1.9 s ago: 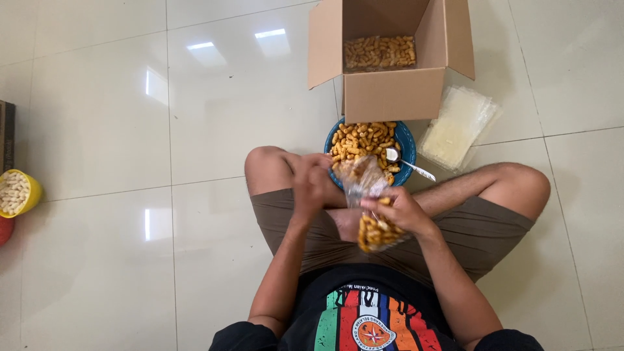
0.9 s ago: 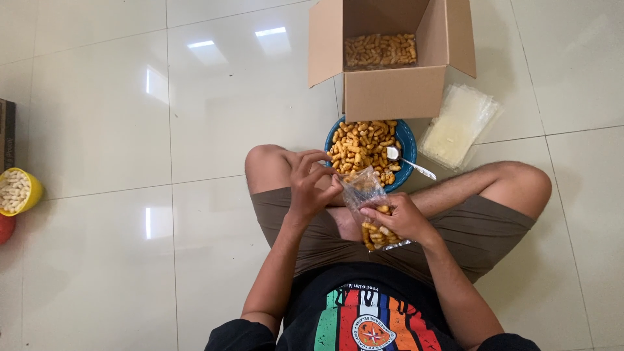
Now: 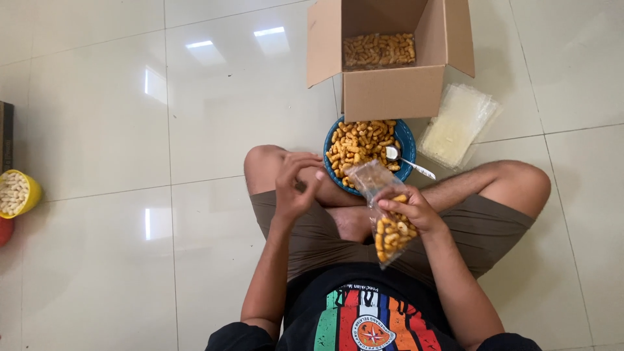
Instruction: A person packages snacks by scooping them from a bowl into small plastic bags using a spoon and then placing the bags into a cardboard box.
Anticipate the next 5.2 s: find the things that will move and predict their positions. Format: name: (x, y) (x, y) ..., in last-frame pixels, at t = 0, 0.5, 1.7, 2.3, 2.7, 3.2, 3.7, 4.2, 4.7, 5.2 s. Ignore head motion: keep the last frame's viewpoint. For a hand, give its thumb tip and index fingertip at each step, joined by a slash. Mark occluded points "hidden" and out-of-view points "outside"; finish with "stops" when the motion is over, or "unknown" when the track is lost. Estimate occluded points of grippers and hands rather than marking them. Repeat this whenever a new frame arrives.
clear plastic bag filled with snacks: (386, 216) (379, 212) (367, 200) (373, 188) (366, 188) (371, 181) (362, 167) (363, 167) (367, 167) (361, 184)
left hand: (323, 171)/(323, 163) (338, 172)/(339, 174) (365, 182)/(350, 162) (340, 154)/(328, 134) (343, 148)/(348, 156) (342, 165)/(341, 161) (333, 163)/(348, 171) (342, 170)/(350, 177) (344, 172)/(351, 181) (328, 165)/(340, 174)
right hand: (382, 204)/(379, 198) (374, 205)/(371, 199) (371, 209)/(375, 205) (365, 199)/(362, 200) (362, 202)/(358, 203) (368, 192)/(363, 196) (384, 181)/(380, 180) (388, 176)/(380, 178) (392, 170)/(387, 174) (366, 195)/(367, 194)

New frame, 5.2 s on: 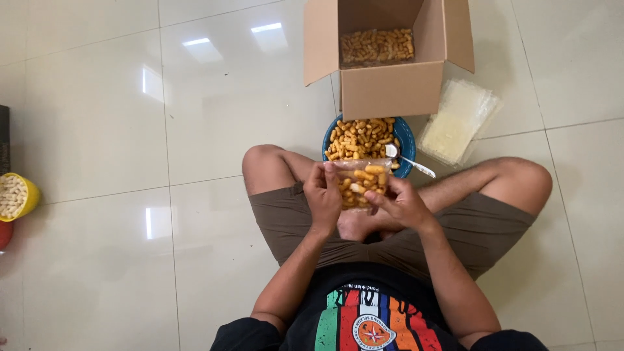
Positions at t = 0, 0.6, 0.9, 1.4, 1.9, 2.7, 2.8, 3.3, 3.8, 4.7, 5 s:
clear plastic bag filled with snacks: (361, 183) (360, 170) (364, 173) (366, 184) (372, 180) (374, 162) (377, 160) (420, 102) (424, 43) (397, 49) (397, 56)
left hand: (327, 165)/(339, 173) (358, 181)/(350, 169) (363, 189)/(356, 173) (353, 178)/(352, 177) (362, 182)/(360, 181) (365, 183)/(362, 183) (367, 181)/(362, 182) (366, 95)/(361, 69) (365, 94)/(369, 79) (363, 105)/(365, 88) (364, 102)/(366, 87)
right hand: (366, 194)/(367, 193) (374, 183)/(375, 179) (373, 180)/(378, 170) (368, 178)/(377, 177) (375, 169)/(379, 174) (383, 174)/(386, 158) (386, 170)/(390, 151) (429, 115)/(437, 96) (437, 48)/(436, 40) (415, 51)/(418, 47) (410, 51)/(409, 57)

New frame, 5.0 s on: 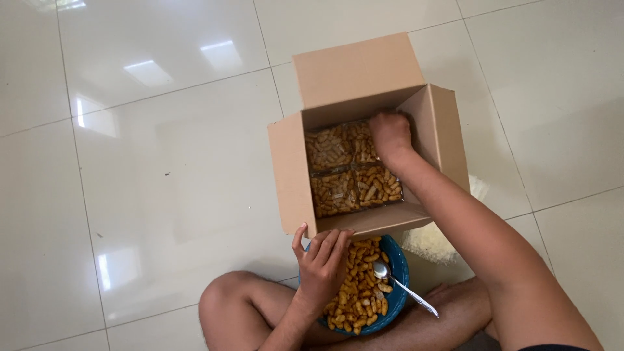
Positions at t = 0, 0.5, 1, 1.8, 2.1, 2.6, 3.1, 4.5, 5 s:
clear plastic bag filled with snacks: (375, 138) (374, 136) (371, 142) (427, 152) stops
clear empty plastic bag: hidden hidden hidden hidden (504, 196) (455, 309) outside (372, 309) (359, 307)
left hand: (346, 241)/(347, 228) (348, 240)/(348, 226) (347, 240)/(349, 225) (385, 224)/(385, 215) (380, 255)/(377, 243) (356, 348)/(369, 329) outside outside (350, 323)/(353, 325)
right hand: (389, 128)/(389, 133) (372, 143)/(372, 117) (369, 146)/(371, 138) (519, 187)/(551, 193) (534, 183)/(553, 187) (414, 344)/(421, 339) outside (391, 319)/(392, 321) (387, 331)/(388, 325)

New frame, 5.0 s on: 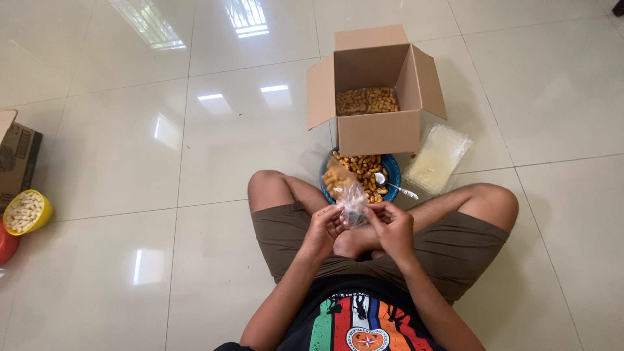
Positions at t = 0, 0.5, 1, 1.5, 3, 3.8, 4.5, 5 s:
clear empty plastic bag: (347, 193) (350, 206) (351, 218) (354, 222) (345, 214) (344, 216) (348, 223) (350, 231)
left hand: (340, 208)/(342, 211) (350, 208)/(349, 204) (347, 202)/(346, 203) (349, 198)/(347, 211) (333, 192)/(338, 210) (326, 190)/(331, 207) (315, 186)/(308, 186) (330, 196)/(329, 193)
right hand: (365, 212)/(366, 208) (362, 205)/(360, 204) (365, 206)/(363, 210) (365, 206)/(362, 210) (343, 233)/(353, 210) (351, 233)/(358, 210) (350, 249)/(359, 202) (366, 228)/(364, 225)

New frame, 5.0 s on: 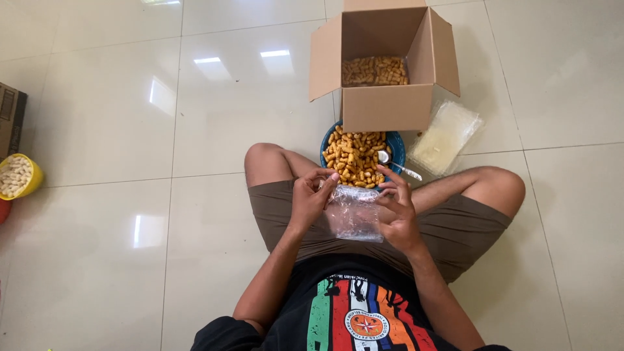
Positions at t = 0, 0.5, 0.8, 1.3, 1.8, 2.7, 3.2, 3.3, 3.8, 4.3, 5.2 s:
clear empty plastic bag: (355, 213) (349, 211) (353, 203) (355, 201) (353, 204) (352, 204) (354, 207) (353, 204) (361, 202) (358, 203) (354, 200)
left hand: (336, 177)/(335, 173) (330, 172)/(327, 163) (316, 165)/(317, 161) (341, 181)/(341, 183) (343, 178)/(343, 181) (330, 171)/(328, 172) (332, 172)/(334, 190) (330, 170)/(333, 186) (340, 183)/(338, 191) (331, 172)/(334, 187) (326, 169)/(329, 175)
right hand: (372, 211)/(370, 207) (350, 233)/(365, 183) (356, 233)/(382, 172) (352, 222)/(378, 192) (351, 222)/(370, 192) (355, 228)/(374, 187) (355, 230)/(374, 185) (365, 223)/(374, 195) (374, 207)/(373, 191) (369, 216)/(368, 201) (365, 216)/(370, 188)

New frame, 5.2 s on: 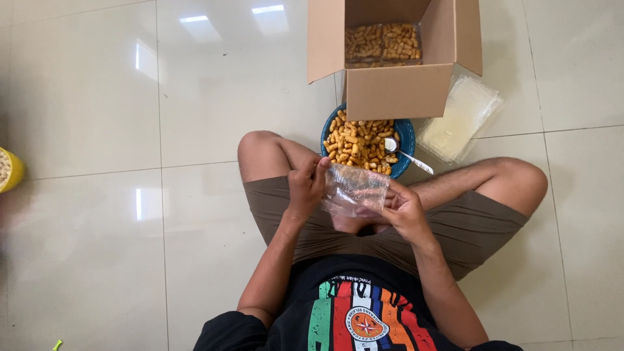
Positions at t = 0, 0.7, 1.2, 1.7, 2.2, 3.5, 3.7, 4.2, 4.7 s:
clear empty plastic bag: (355, 191) (351, 185) (325, 173) (321, 175) (319, 172) (323, 172) stops
metal spoon: (408, 156) (408, 156) (408, 155) (405, 145) (404, 146) (412, 149) (413, 149) (359, 174) (388, 171)
left hand: (325, 159)/(329, 165) (324, 165)/(335, 164) (304, 154)/(318, 154) (300, 154)/(316, 159) (297, 151)/(316, 155) (300, 153)/(319, 155) (303, 155)/(320, 156) (309, 156)/(318, 158) (308, 157)/(317, 158)
right hand: (367, 207)/(373, 177) (365, 202)/(375, 168) (409, 163)/(431, 168) (415, 136)/(411, 152) (415, 138)/(410, 152) (428, 138)/(423, 152) (429, 134)/(424, 152) (347, 182)/(344, 180) (414, 178)/(421, 170)

